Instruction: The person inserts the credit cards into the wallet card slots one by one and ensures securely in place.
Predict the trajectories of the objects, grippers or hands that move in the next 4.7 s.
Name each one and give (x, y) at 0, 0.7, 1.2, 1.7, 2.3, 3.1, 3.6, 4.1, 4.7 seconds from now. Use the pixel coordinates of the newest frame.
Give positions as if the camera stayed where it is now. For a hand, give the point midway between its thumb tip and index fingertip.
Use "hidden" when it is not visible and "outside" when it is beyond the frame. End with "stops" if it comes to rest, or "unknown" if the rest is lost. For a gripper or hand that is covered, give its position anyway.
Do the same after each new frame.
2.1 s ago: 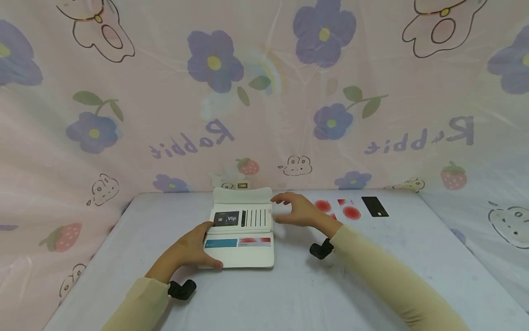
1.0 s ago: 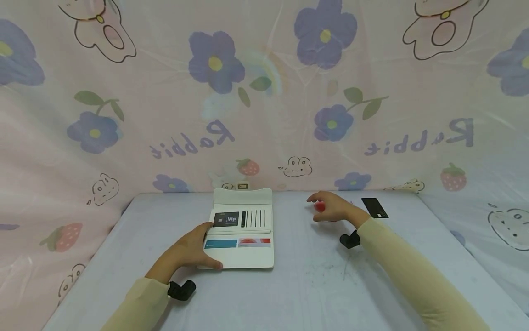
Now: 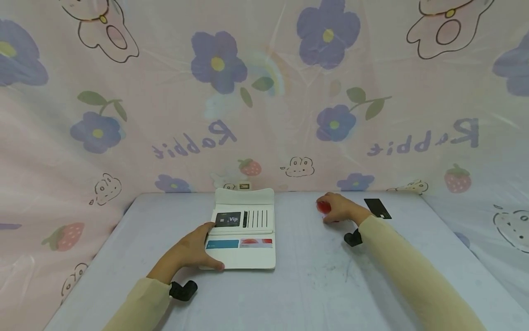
red and white card: (325, 210) (325, 210) (325, 209) (328, 210) (327, 213) (289, 216) (268, 215) (263, 215) (261, 215)
right hand: (323, 213) (323, 213) (324, 211) (326, 202) (323, 201) (293, 202) (277, 203) (272, 205) (270, 205)

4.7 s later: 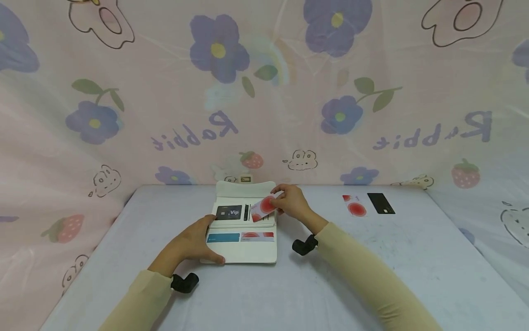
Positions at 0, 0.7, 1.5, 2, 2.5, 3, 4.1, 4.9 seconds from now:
right hand: (272, 199) (270, 197) (275, 204) (274, 208) (271, 211) (269, 209) (272, 213) (267, 214)

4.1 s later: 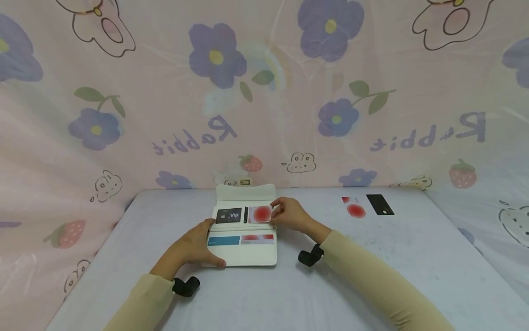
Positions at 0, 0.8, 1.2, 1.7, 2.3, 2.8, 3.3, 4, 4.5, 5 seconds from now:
right hand: (272, 216) (267, 216) (263, 217) (258, 216) (255, 216) (253, 217) (252, 218) (258, 214) (269, 212) (284, 211)

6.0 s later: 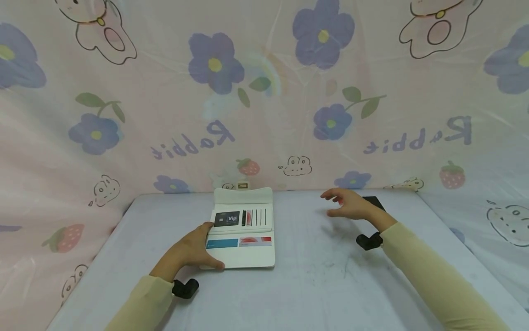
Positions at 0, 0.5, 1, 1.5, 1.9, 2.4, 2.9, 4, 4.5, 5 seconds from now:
right hand: (327, 206) (337, 207) (343, 210) (347, 210) (347, 211) (348, 210) (348, 210) (349, 210) (349, 206) (350, 203)

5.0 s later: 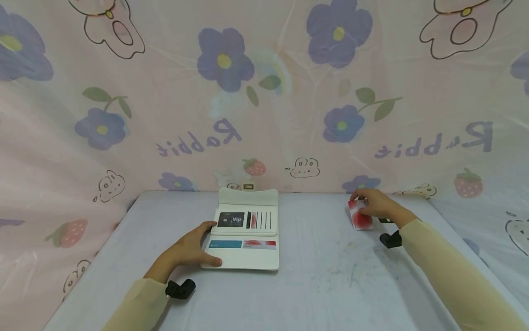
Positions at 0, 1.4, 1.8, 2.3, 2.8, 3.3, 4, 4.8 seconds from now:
red and white card: (360, 214) (326, 209) (305, 211) (289, 211) (279, 216) (276, 218) stops
right hand: (359, 208) (331, 197) (313, 199) (298, 200) (288, 206) (284, 209) stops

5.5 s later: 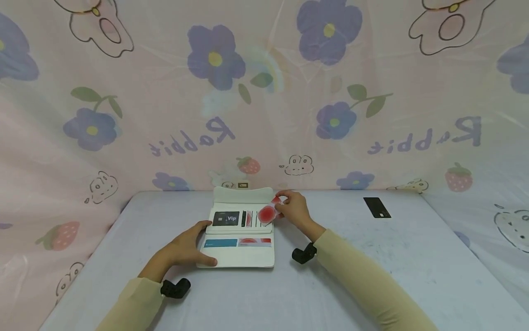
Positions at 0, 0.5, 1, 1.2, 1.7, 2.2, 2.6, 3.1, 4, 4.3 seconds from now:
right hand: (278, 202) (272, 209) (273, 207) (273, 205) (276, 206) (278, 208) (279, 212) (282, 217) stops

